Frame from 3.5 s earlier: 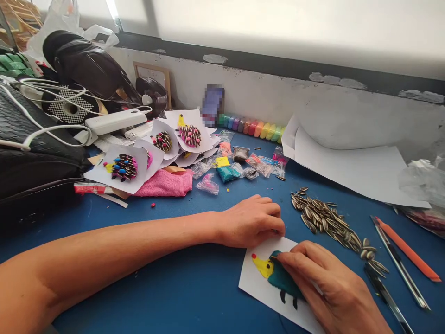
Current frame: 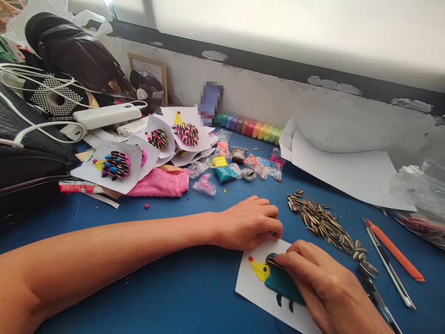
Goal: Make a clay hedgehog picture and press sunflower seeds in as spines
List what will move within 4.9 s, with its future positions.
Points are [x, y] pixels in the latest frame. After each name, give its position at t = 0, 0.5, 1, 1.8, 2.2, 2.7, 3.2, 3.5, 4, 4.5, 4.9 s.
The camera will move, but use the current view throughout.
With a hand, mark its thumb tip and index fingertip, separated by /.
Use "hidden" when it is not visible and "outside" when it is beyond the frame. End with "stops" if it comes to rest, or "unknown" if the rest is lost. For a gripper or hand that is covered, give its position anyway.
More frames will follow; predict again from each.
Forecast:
striped sunflower seed: hidden hidden hidden hidden hidden hidden [310, 228] [312, 225] [294, 239] [290, 237] [295, 243]
right hand: [285, 265]/[274, 267] [284, 268]/[277, 263] [275, 261]/[272, 266] [296, 283]/[269, 262] [298, 282]/[271, 262] [332, 238]/[333, 247] [312, 231]/[310, 231] [313, 227]/[312, 233] [302, 240]/[297, 243] [293, 233]/[290, 239] [301, 243]/[296, 248]

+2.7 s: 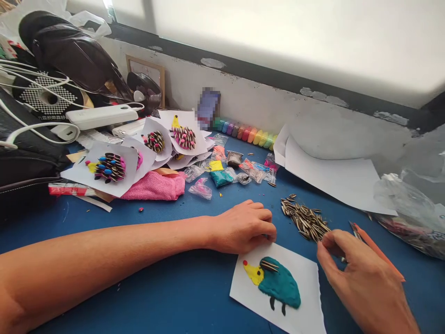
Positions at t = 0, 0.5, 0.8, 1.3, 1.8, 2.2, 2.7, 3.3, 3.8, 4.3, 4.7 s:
striped sunflower seed: hidden [301, 231] [303, 228] [286, 242] [282, 240] [287, 245] [273, 256] [268, 258] stops
right hand: [322, 241]/[322, 249] [303, 234]/[301, 235] [304, 230]/[304, 236] [294, 243]/[290, 246] [286, 237]/[283, 242] [293, 246]/[289, 251] [280, 260]/[276, 266] [278, 263]/[269, 265] [278, 264]/[270, 267] [323, 240]/[316, 234] [300, 230]/[294, 226]

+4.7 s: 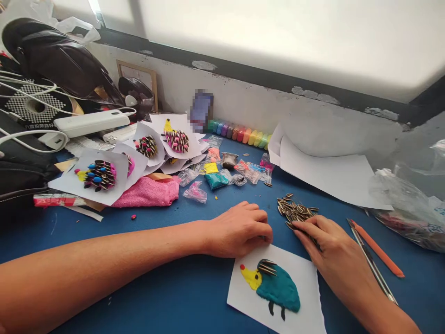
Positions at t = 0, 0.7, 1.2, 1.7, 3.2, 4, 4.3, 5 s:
white paper with teal clay hedgehog: [276, 290] [276, 290] [276, 290] [276, 290] [275, 290] [276, 289] [276, 290] [271, 283]
striped sunflower seed: [290, 225] [308, 239] [293, 237] [278, 253] [271, 261] stops
striped sunflower seed: hidden hidden hidden hidden hidden hidden [283, 218] [295, 251]
left hand: [264, 242]/[265, 246] [265, 243]/[265, 246] [265, 241]/[265, 246] [264, 241]/[266, 246] [255, 255]/[265, 264] [262, 244]/[261, 242] [264, 252]/[258, 242] [262, 239]/[261, 238]
right hand: [296, 230]/[291, 226] [314, 238]/[305, 241] [297, 236]/[291, 238] [285, 259]/[281, 262] [279, 266]/[270, 270] [299, 235]/[295, 237] [283, 220]/[288, 223] [300, 257]/[298, 258]

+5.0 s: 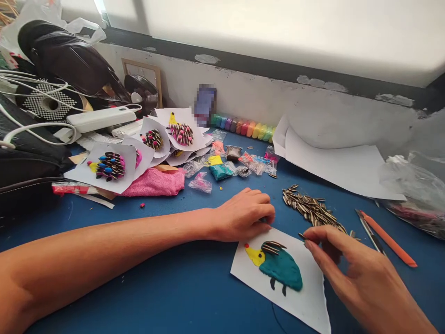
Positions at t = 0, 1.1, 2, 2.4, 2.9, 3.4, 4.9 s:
striped sunflower seed: [302, 237] [271, 254] [272, 255] [271, 255] [275, 258] stops
striped sunflower seed: hidden hidden hidden hidden hidden [318, 225] [275, 261]
right hand: [307, 241]/[306, 244] [287, 266]/[276, 262] [294, 262]/[287, 255] [281, 271]/[269, 246] [293, 266]/[280, 241] [321, 224]/[321, 227] [286, 271]/[276, 267]

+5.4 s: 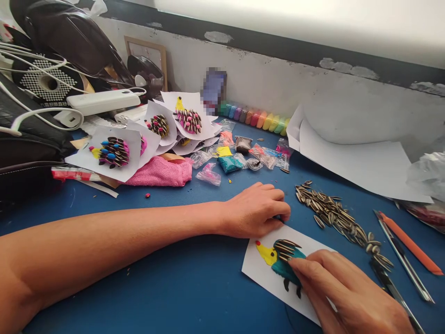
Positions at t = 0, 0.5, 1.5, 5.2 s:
striped sunflower seed: hidden hidden [337, 221] [282, 263]

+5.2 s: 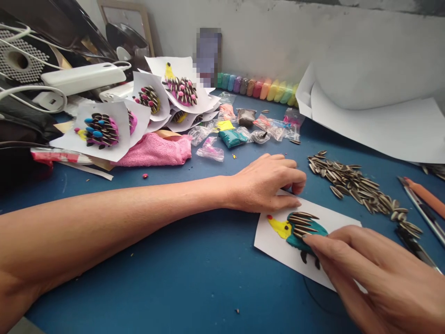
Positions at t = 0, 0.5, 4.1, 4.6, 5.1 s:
left hand: [298, 203]/[293, 198] [302, 206]/[294, 201] [294, 191]/[290, 197] stops
right hand: [324, 255]/[303, 244] [404, 207]/[386, 208] unknown

